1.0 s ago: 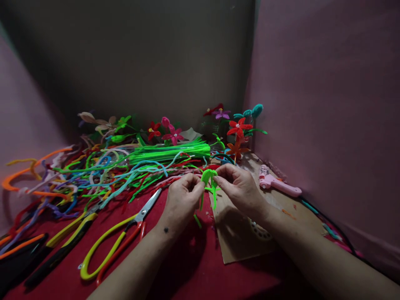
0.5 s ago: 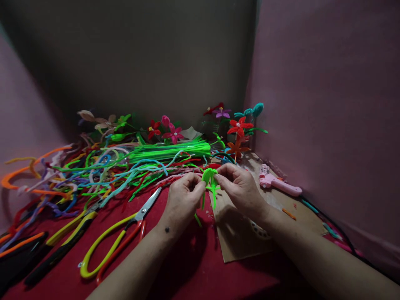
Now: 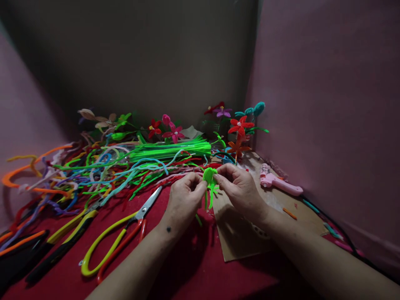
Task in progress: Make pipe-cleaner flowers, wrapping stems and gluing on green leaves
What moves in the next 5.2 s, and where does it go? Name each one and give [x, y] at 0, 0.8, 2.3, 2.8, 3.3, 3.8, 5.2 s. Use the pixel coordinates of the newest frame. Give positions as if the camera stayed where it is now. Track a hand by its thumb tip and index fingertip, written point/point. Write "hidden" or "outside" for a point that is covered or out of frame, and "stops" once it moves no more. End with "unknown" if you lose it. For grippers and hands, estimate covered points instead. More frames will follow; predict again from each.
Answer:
left hand: [206, 182]/[203, 191] [206, 179]/[201, 189] [206, 181]/[210, 176] [204, 183]/[211, 182] [207, 187]/[212, 186] [206, 185]/[212, 184] [207, 186]/[214, 183]
right hand: [215, 176]/[215, 180] [211, 176]/[211, 174] [214, 187]/[205, 190] [216, 186]/[210, 192] [214, 189]/[219, 197] [215, 188]/[216, 193] [228, 175]/[218, 176]

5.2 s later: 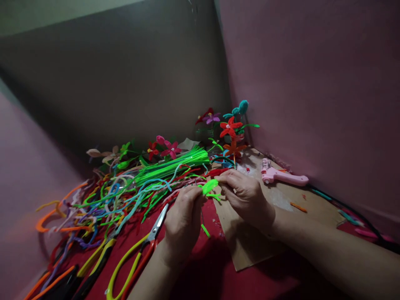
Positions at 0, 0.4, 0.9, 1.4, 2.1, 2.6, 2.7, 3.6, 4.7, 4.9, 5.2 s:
green pipe-cleaner leaf: [210, 186] [209, 186] [208, 191] [208, 191] [208, 192] [210, 193] [211, 194] [212, 184] [210, 188] stops
left hand: [201, 198]/[207, 194] [200, 197]/[204, 194] [201, 196]/[205, 191] [200, 194]/[204, 192] [202, 195]/[206, 195] [204, 198]/[208, 196] [206, 199]/[209, 197] [204, 192]/[200, 185] [206, 193]/[203, 186] [205, 193]/[205, 192] [205, 192]/[206, 193]
right hand: [221, 183]/[211, 185] [220, 184]/[212, 187] [214, 194]/[215, 201] [214, 194]/[212, 198] [215, 197]/[218, 198] [215, 199]/[219, 204] [217, 201]/[222, 207] [214, 195]/[217, 198] [219, 189]/[210, 195] stops

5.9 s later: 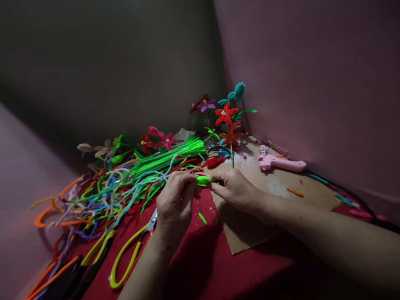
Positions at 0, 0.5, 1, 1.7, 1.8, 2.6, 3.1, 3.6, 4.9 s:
green pipe-cleaner leaf: [203, 180] [203, 182] [203, 182] [205, 184] [205, 184] [204, 175] [203, 177] [204, 178] [208, 171]
left hand: [196, 184]/[199, 185] [194, 184]/[199, 190] [196, 184]/[199, 189] [198, 186]/[200, 183] [198, 185]/[200, 185] [208, 183]/[207, 185] [208, 183]/[207, 190] [208, 184]/[205, 189] [207, 186]/[195, 171]
right hand: [211, 184]/[205, 190] [213, 188]/[212, 197] [212, 188]/[210, 199] [213, 191]/[220, 198] [213, 192]/[218, 199] [210, 183]/[213, 180] [206, 186]/[208, 185] [206, 186]/[202, 189] [215, 177]/[209, 181]

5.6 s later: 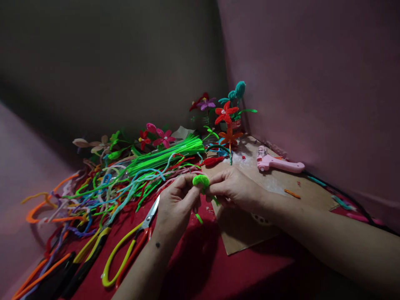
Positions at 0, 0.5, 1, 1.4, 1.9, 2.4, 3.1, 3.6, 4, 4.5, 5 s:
green pipe-cleaner leaf: [201, 182] [205, 172] [216, 157] [208, 179] [207, 178] [213, 164] [211, 165] stops
green pipe-cleaner leaf: [198, 180] [198, 180] [198, 180] [197, 180] [197, 181] [194, 170] [203, 173] [205, 172] [207, 171] [204, 172] [207, 170]
left hand: [204, 184]/[204, 183] [202, 181]/[199, 179] [193, 178]/[191, 186] [211, 186]/[206, 183] [207, 184]/[201, 183] [201, 183]/[189, 173] [205, 185]/[201, 189] [205, 190]/[207, 192] stops
right hand: [208, 193]/[213, 200] [207, 182]/[208, 188] [217, 167]/[217, 172] [216, 183]/[212, 189] [209, 185]/[206, 189] [211, 176]/[212, 174] [210, 180]/[206, 179] [209, 180]/[201, 179] [203, 180]/[204, 183] [208, 191]/[199, 183] [202, 184]/[198, 182]

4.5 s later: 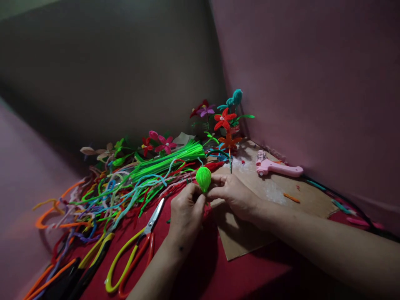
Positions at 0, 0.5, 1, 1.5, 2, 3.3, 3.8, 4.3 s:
green pipe-cleaner leaf: [210, 173] [210, 173] [205, 169] [201, 174] [198, 180] [195, 188] [196, 189] [198, 180]
green pipe-cleaner leaf: [203, 178] [207, 175] [204, 171] [200, 177] [196, 182] [192, 190] [193, 192] [197, 183]
left hand: [203, 195]/[205, 198] [204, 194]/[206, 197] [203, 190]/[205, 193] [204, 190]/[207, 185] [199, 187]/[195, 176] [199, 187]/[198, 186] [201, 192]/[199, 187] [193, 187]/[172, 170]
right hand: [207, 197]/[198, 189] [201, 189]/[197, 188] [203, 186]/[200, 185] [200, 192]/[196, 191] [203, 188]/[192, 184] [202, 194]/[197, 195] [205, 192]/[201, 193] [208, 184]/[203, 191]

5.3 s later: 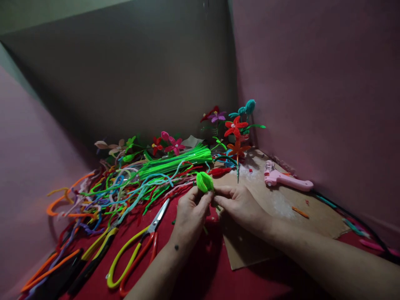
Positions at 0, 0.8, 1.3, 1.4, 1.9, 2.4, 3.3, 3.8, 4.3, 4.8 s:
green pipe-cleaner leaf: [208, 181] [219, 172] [220, 193] [220, 193] [219, 192] [226, 174] [215, 182] [218, 182] stops
green pipe-cleaner leaf: [202, 183] [199, 184] [193, 181] [193, 181] [194, 186] [195, 172] [199, 176] [203, 176] [200, 179] [202, 180]
left hand: [216, 192]/[215, 195] [214, 192]/[210, 203] [206, 191]/[204, 196] [203, 192]/[202, 193] [212, 195]/[207, 194] [211, 181]/[212, 178] [220, 184]/[218, 187] [221, 185]/[220, 186] [217, 182]/[217, 181] [217, 182]/[211, 174]
right hand: [212, 198]/[200, 192] [219, 188]/[222, 187] [231, 185]/[224, 181] [228, 186]/[224, 181] [225, 193]/[220, 189] [228, 182]/[229, 178] [218, 184]/[219, 192] [222, 185]/[220, 192] [221, 184]/[221, 193] [223, 183]/[218, 189]

